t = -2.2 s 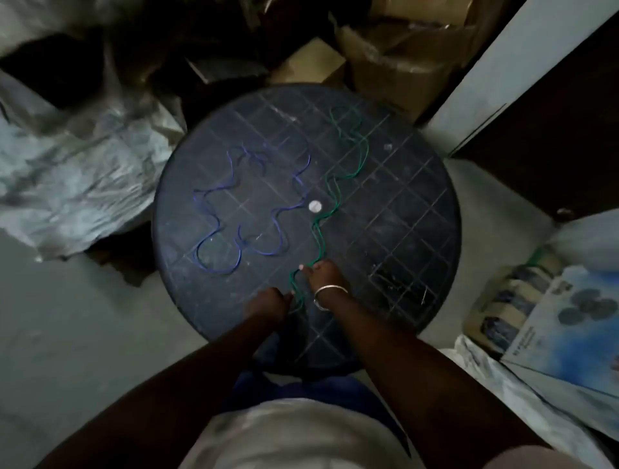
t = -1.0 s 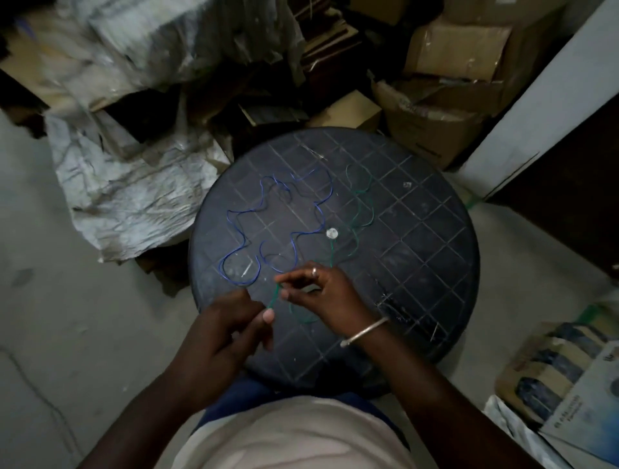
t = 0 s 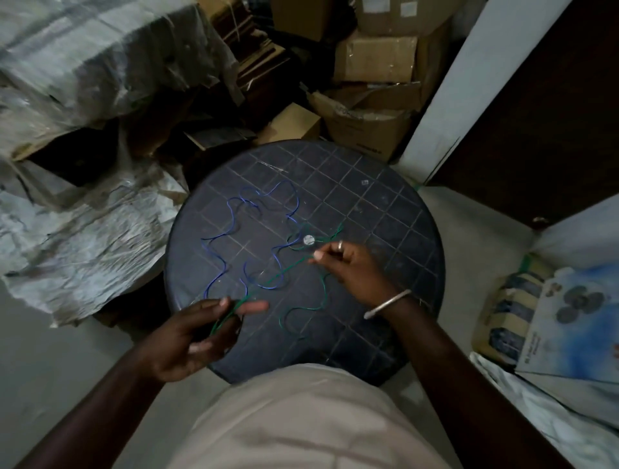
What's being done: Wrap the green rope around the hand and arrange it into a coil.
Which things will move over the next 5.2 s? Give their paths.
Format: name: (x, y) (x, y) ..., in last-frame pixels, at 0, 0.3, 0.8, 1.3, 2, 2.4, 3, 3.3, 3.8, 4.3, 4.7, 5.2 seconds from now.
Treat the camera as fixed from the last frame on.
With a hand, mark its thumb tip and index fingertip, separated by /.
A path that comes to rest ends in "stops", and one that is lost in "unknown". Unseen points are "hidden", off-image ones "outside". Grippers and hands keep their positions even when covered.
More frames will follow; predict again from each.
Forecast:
green rope: (295, 271) (283, 287) (285, 285) (290, 288) (286, 296) (248, 274) (228, 261) (284, 307) (279, 270) (285, 239) (293, 289) (291, 293)
left hand: (233, 300)/(269, 307) (210, 248)/(229, 233) (258, 300)/(297, 305) (263, 278)/(275, 272) (262, 308)/(281, 314) (258, 261)/(268, 236) (216, 243)/(248, 221) (270, 299)/(282, 329) (289, 270)/(302, 275) (288, 229)/(302, 214) (287, 265)/(295, 301) (294, 275)/(318, 295)
right hand: (314, 256)/(315, 262) (270, 332)/(276, 339) (317, 256)/(314, 264) (317, 279)/(327, 305) (334, 264)/(342, 290) (282, 338)/(284, 351) (285, 334)/(288, 349) (346, 263)/(346, 288) (304, 313)/(306, 327) (300, 311)/(297, 321) (368, 238)/(364, 259) (321, 309)/(315, 328)

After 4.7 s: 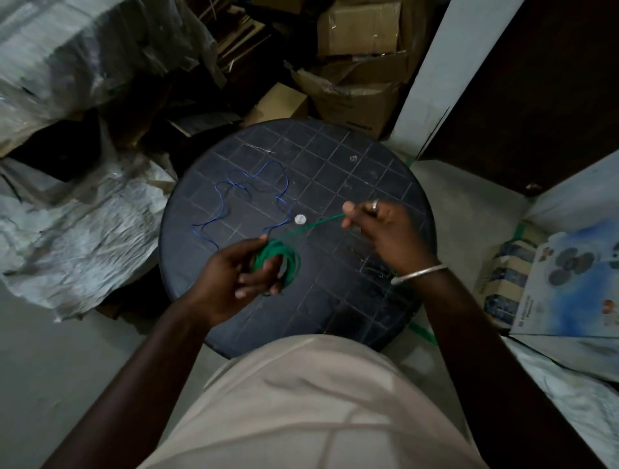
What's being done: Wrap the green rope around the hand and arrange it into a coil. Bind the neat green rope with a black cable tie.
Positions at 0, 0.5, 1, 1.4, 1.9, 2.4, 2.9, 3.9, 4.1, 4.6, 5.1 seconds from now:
green rope: (277, 259) (276, 265) (260, 243) (269, 254) (273, 265) (274, 251) (281, 247) (267, 259) (266, 254) (268, 265) (272, 278)
curved black cable tie: hidden hidden hidden hidden hidden hidden hidden (361, 231) (349, 212) (373, 225) (356, 262)
left hand: (269, 237)/(278, 270) (279, 247)/(305, 267) (243, 222)/(273, 213) (274, 250)/(287, 265) (261, 239)/(255, 263) (256, 234)/(270, 235) (262, 232)/(267, 243) (251, 243)/(262, 243) (247, 240)/(251, 248) (257, 247)/(258, 257) (262, 260)/(259, 271)
right hand: (347, 205)/(345, 226) (304, 276)/(299, 294) (315, 260)/(315, 256) (307, 278)/(299, 276) (327, 257)/(324, 254) (299, 267)/(301, 262) (296, 267)/(297, 268) (354, 274)/(352, 268) (358, 260)/(353, 252) (372, 258)/(367, 256) (359, 283)/(357, 284)

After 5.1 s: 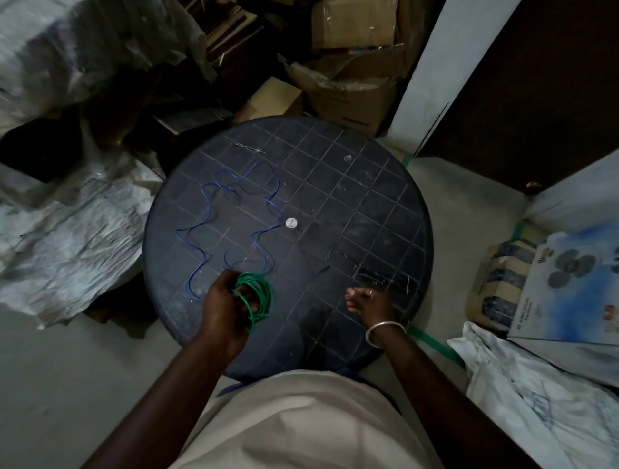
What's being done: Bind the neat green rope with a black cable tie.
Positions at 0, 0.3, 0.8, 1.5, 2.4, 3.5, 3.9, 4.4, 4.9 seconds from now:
green rope: (252, 296) (247, 304) (236, 308) (239, 302) (252, 266) (250, 266) (242, 266) (239, 268) (249, 271)
black cable tie: hidden hidden hidden (345, 268) (349, 255) (272, 275) (265, 295) (268, 289) (261, 275)
curved black cable tie: (343, 280) (328, 273) stops
left hand: (243, 275)/(238, 289) (237, 282)/(231, 298) (226, 286)/(229, 296) (228, 284)/(227, 294) (229, 239)/(238, 261) (239, 241)/(245, 253) (217, 237)/(233, 250) (210, 237)/(231, 253) (233, 241)/(239, 266)
right hand: (350, 294)/(349, 294) (350, 302)/(351, 306) (322, 288)/(326, 278) (349, 283)/(350, 283) (352, 263)/(352, 260) (262, 276)/(276, 270) (272, 294)/(273, 295) (278, 294)/(278, 296) (265, 274)/(274, 279)

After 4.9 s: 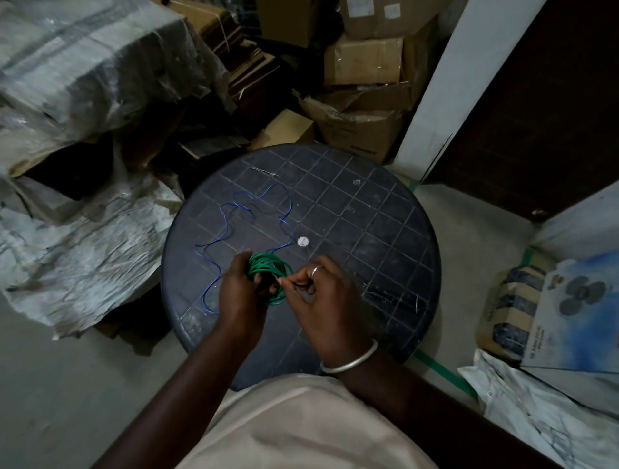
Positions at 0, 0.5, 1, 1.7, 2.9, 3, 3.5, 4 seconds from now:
green rope: (269, 277) (271, 282) (275, 294) (273, 320) (273, 319) (273, 318) (263, 309) (256, 305)
black cable tie: (280, 279) (269, 255) (270, 254) (290, 278) (285, 285) stops
left hand: (255, 249)/(260, 271) (264, 258)/(264, 271) (268, 253)/(279, 264) (277, 280)/(264, 295) (281, 276)/(286, 285) (278, 277)/(285, 284) (292, 284)/(269, 284) (284, 298)/(283, 292)
right hand: (284, 278)/(292, 283) (283, 274)/(291, 290) (295, 277)/(301, 261) (300, 274)/(298, 271) (289, 271)/(289, 269) (292, 270)/(292, 271) (304, 270)/(307, 269) (299, 278)/(303, 282)

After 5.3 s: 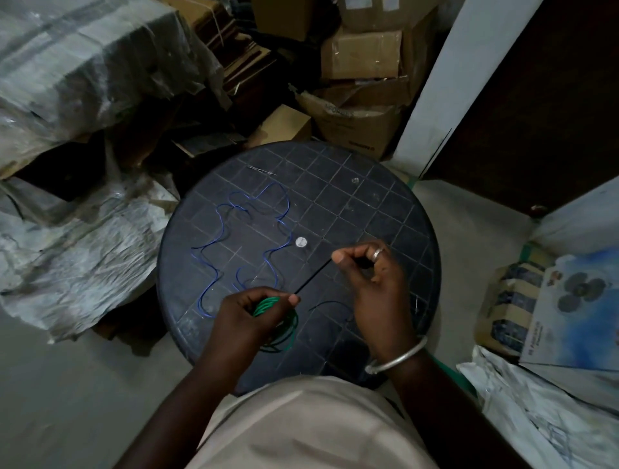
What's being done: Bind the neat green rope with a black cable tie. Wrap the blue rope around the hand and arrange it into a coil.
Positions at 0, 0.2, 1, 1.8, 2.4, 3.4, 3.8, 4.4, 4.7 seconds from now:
green rope: (277, 323) (291, 320) (311, 243) (318, 244) stops
blue rope: (241, 244) (241, 244) (241, 244) (241, 244) (238, 254) (210, 271) (221, 279) (246, 294) (221, 295)
black cable tie: (312, 277) (324, 272) (313, 217) (324, 222) stops
left hand: (295, 298)/(293, 302) (304, 299)/(305, 303) (307, 242)/(304, 242) (269, 280)/(267, 273) (242, 299)/(232, 285) (184, 300)/(189, 297) (233, 304)/(239, 312) (247, 319)/(247, 296) (161, 255)/(178, 262)
right hand: (338, 255)/(343, 261) (348, 247)/(353, 251) (315, 240)/(319, 242) (323, 259)/(323, 266) (246, 286)/(246, 282) (257, 270)/(263, 266) (245, 304)/(245, 298) (265, 275)/(267, 276) (255, 301)/(254, 317)

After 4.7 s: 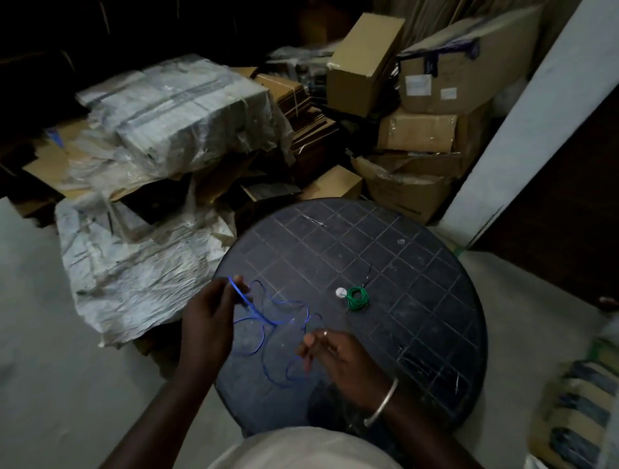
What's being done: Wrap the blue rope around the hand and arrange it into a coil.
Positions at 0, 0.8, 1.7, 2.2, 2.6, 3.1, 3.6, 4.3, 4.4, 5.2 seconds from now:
blue rope: (271, 327) (254, 333) (245, 318) (269, 339) (278, 332) (265, 321) (272, 343) (241, 317) stops
left hand: (238, 281)/(249, 289) (265, 272)/(268, 271) (219, 255)/(214, 237) (272, 311)/(281, 337) (246, 332)/(226, 351) (174, 267)/(207, 252) (276, 316)/(292, 314) (186, 269)/(195, 255) (201, 267)/(217, 256) (209, 289)/(231, 274)
right hand: (304, 336)/(300, 352) (244, 376)/(256, 343) (273, 360)/(283, 376) (301, 328)/(297, 337) (348, 307)/(335, 309) (319, 315)/(324, 319) (288, 334)/(292, 342) (306, 339)/(316, 359) (284, 351)/(292, 373) (322, 327)/(327, 333)

